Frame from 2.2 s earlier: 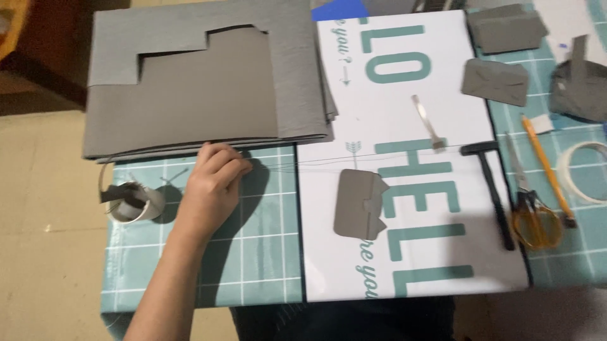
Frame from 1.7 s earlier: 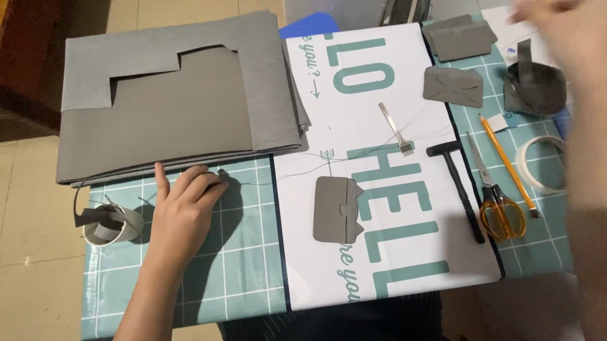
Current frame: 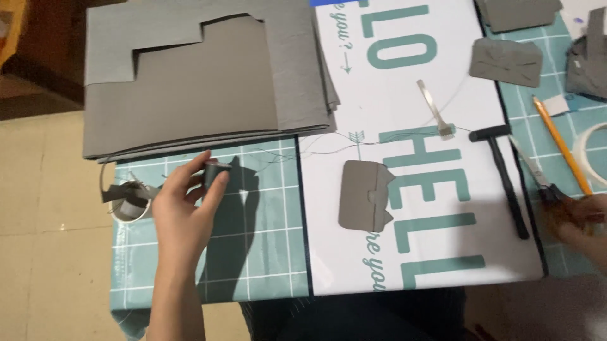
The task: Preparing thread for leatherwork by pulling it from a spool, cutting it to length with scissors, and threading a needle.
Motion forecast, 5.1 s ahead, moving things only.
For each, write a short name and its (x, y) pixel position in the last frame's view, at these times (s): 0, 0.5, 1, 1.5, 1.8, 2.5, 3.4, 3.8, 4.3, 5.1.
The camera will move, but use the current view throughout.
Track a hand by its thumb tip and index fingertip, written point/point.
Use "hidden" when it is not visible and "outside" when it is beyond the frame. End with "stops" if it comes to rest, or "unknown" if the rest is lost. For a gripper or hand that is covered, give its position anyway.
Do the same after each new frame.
orange-handled scissors: (548, 191) (531, 208) (456, 219) (331, 238) (322, 235) (315, 241) (306, 223) (314, 223) stops
dark thread spool with red label: (216, 174) (250, 182) (266, 183) (260, 189) (270, 194) (270, 191) (213, 193) (275, 200) (561, 114) (599, 76)
left hand: (222, 177)/(211, 154) (248, 184)/(242, 162) (262, 188)/(254, 164) (269, 199)/(241, 179) (275, 212)/(257, 182) (272, 208)/(254, 182) (205, 212)/(193, 181) (289, 221)/(253, 194) (400, 259)/(394, 195) (252, 222)/(264, 209)
right hand: (559, 225)/(573, 211) (547, 244)/(557, 242) unknown

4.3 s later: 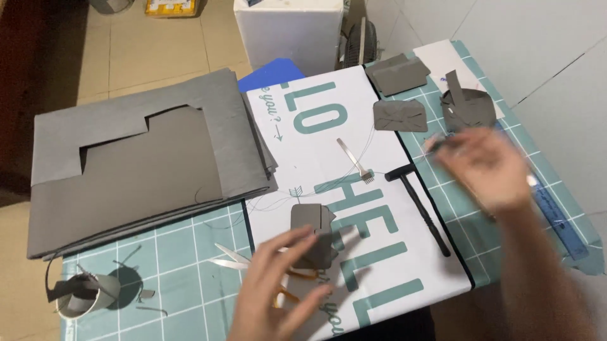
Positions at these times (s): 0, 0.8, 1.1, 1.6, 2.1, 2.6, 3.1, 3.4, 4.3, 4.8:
dark thread spool with red label: (442, 149) (466, 116) stops
length of dark thread: (308, 192) (308, 192) (308, 192) (308, 192) (331, 183) (335, 178) (339, 167) (348, 150) (339, 152) (340, 150)
left hand: (331, 292)/(314, 237) (196, 286)/(208, 271) (188, 288)/(202, 276) (121, 268)/(135, 255) (159, 269)/(171, 259) (230, 247)/(235, 244) (272, 187)/(271, 180) (265, 186)/(267, 183) (275, 193)/(279, 187) (279, 193)/(283, 190)
right hand: (454, 158)/(449, 152) (493, 111)/(495, 111) (489, 104)/(495, 105) (363, 172)/(362, 164) (247, 222)/(238, 189) (239, 204)/(240, 201) (272, 204)/(278, 203) (276, 202)/(275, 187) (290, 188)/(291, 187) (288, 193)/(286, 199)

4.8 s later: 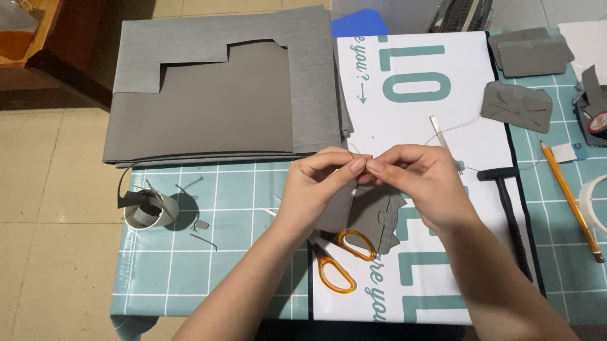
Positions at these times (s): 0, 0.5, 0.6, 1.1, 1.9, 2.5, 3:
left hand: (365, 164)/(369, 161) (383, 184)/(386, 182) (382, 182)/(385, 184) (379, 177)/(376, 179) (369, 170)/(362, 152) (355, 158)/(354, 154) (362, 163)/(360, 158)
right hand: (372, 166)/(366, 172) (371, 161)/(362, 160) (371, 162)/(364, 159) (374, 163)/(369, 159) (377, 156)/(371, 154) (369, 157)/(363, 153) (367, 172)/(371, 154)

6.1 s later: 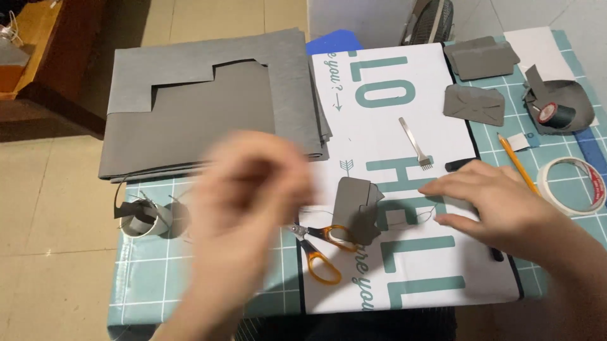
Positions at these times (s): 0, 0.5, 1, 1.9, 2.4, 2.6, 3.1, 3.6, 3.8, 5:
length of dark thread: (398, 224) (312, 186) (323, 184) (322, 183) (322, 184) (323, 184) (327, 184) (325, 183) (328, 188) (330, 185)
left hand: (288, 171)/(278, 174) (406, 225)/(386, 182) (406, 225)/(405, 222) (402, 225)/(403, 219) (399, 219)/(411, 206) (406, 222)/(410, 222) (404, 217)/(410, 213) (400, 209)/(409, 199) (412, 227)/(418, 223) (405, 221)/(404, 210)
right hand: (436, 217)/(423, 197) (408, 231)/(413, 223) (417, 209)/(422, 212) (414, 209)/(415, 208) (412, 213)/(419, 213) (417, 211)/(425, 210) (436, 200)/(446, 196) (418, 215)/(427, 217) (427, 220)/(435, 213) (422, 229)/(421, 225)

